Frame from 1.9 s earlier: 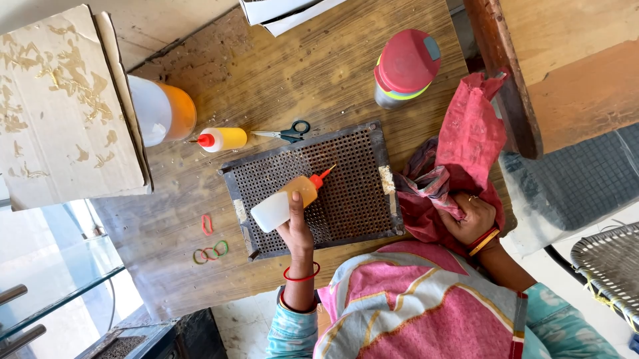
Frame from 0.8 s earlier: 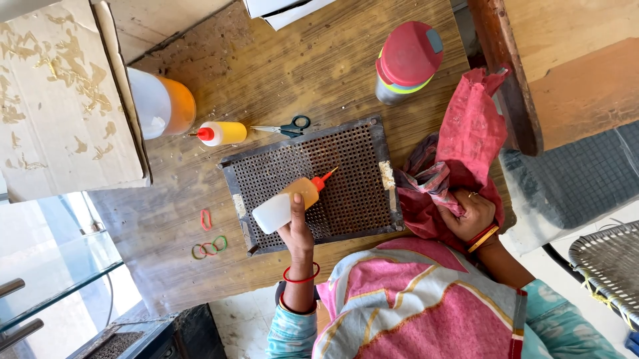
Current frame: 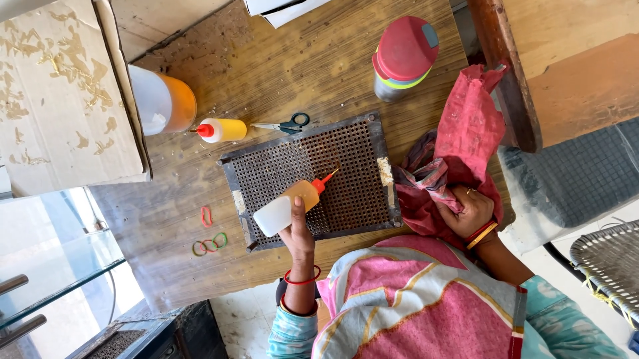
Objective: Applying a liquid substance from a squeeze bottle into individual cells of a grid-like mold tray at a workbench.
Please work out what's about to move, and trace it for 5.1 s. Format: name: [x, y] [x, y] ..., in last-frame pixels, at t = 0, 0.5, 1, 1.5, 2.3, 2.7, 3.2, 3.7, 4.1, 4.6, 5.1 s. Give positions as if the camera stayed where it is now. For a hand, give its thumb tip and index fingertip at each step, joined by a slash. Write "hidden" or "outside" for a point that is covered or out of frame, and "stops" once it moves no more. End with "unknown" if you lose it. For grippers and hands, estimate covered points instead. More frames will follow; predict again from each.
translucent squeeze bottle with red nozzle: [289, 207] [288, 208] [290, 209] [290, 213] [291, 218] [291, 219] [293, 220] [294, 223] [294, 227] stops
left hand: [297, 200]/[293, 188] [296, 200]/[294, 190] [298, 203]/[294, 194] [298, 205]/[295, 197] [299, 211]/[296, 200] [301, 212]/[297, 200] [302, 213]/[299, 204] [302, 216]/[299, 207] [302, 219]/[300, 206] [302, 223]/[298, 214] [304, 224]/[300, 212]

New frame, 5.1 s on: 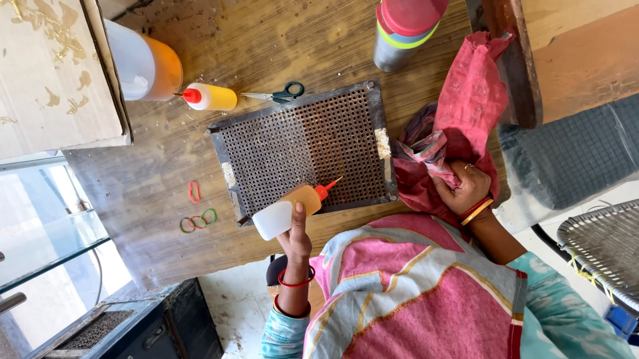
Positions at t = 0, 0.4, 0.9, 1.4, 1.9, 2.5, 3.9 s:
translucent squeeze bottle with red nozzle: [289, 211] [290, 211] [290, 215] [289, 217] [289, 218] [292, 221] [292, 226]
left hand: [299, 204]/[294, 193] [300, 206]/[295, 197] [301, 208]/[296, 197] [300, 211]/[297, 200] [301, 214]/[296, 201] [303, 217]/[302, 201] [306, 223]/[305, 205]

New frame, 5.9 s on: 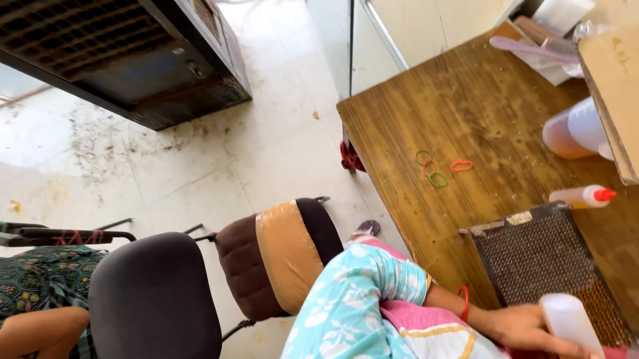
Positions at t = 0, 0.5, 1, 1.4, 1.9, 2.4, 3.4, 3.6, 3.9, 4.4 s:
translucent squeeze bottle with red nozzle: [572, 327] [582, 314] [610, 344] [636, 348] outside outside outside outside outside outside
left hand: [576, 351]/[576, 349] [597, 337]/[591, 341] outside outside outside outside outside outside outside outside

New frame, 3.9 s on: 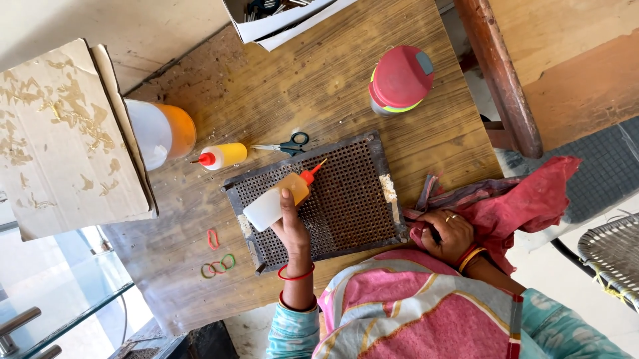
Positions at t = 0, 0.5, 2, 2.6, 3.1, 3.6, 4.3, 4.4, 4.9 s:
translucent squeeze bottle with red nozzle: [278, 200] [277, 201] [281, 212] [283, 215] [285, 218] [286, 221] [288, 224] stops
left hand: [283, 193]/[283, 186] [284, 195]/[281, 186] [286, 204]/[287, 195] [289, 207]/[289, 199] [290, 211]/[290, 202] [292, 214]/[292, 205] [293, 217]/[293, 209] stops

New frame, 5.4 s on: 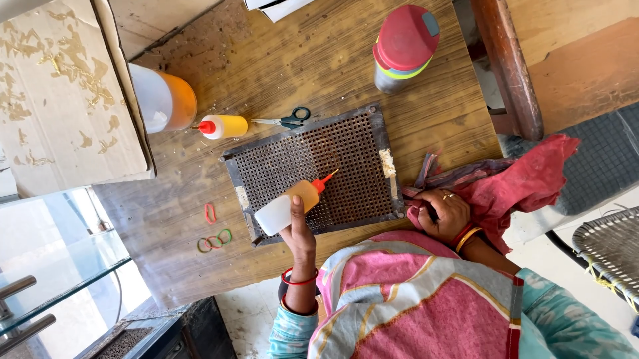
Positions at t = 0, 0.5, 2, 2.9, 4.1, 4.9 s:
translucent squeeze bottle with red nozzle: [289, 207] [289, 210] [291, 219] [294, 223] [295, 229] [296, 233]
left hand: [294, 200]/[294, 193] [295, 203]/[296, 197] [299, 213]/[295, 205] [302, 216]/[301, 211] [303, 223]/[299, 213] [305, 227]/[299, 216]

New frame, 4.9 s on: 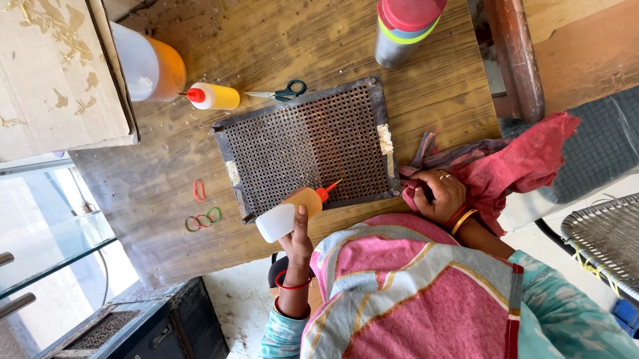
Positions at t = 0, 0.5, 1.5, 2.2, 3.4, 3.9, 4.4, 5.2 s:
translucent squeeze bottle with red nozzle: [291, 214] [291, 215] [291, 219] [291, 220] [307, 226] [351, 207] [380, 214] [311, 157]
red cloth rag: [493, 170] [493, 168] [493, 168] [493, 168] [497, 179] [485, 181] [473, 184] [521, 139]
left hand: [300, 208]/[294, 197] [302, 210]/[297, 197] [303, 214]/[299, 201] [303, 216]/[299, 206] [321, 223]/[319, 224] [354, 217]/[368, 201] [380, 227]/[398, 207] [319, 154]/[319, 145]
right hand: [417, 187]/[416, 177] [418, 186]/[416, 176] [417, 186]/[416, 176] [417, 186]/[416, 176] [442, 193]/[443, 184] unknown

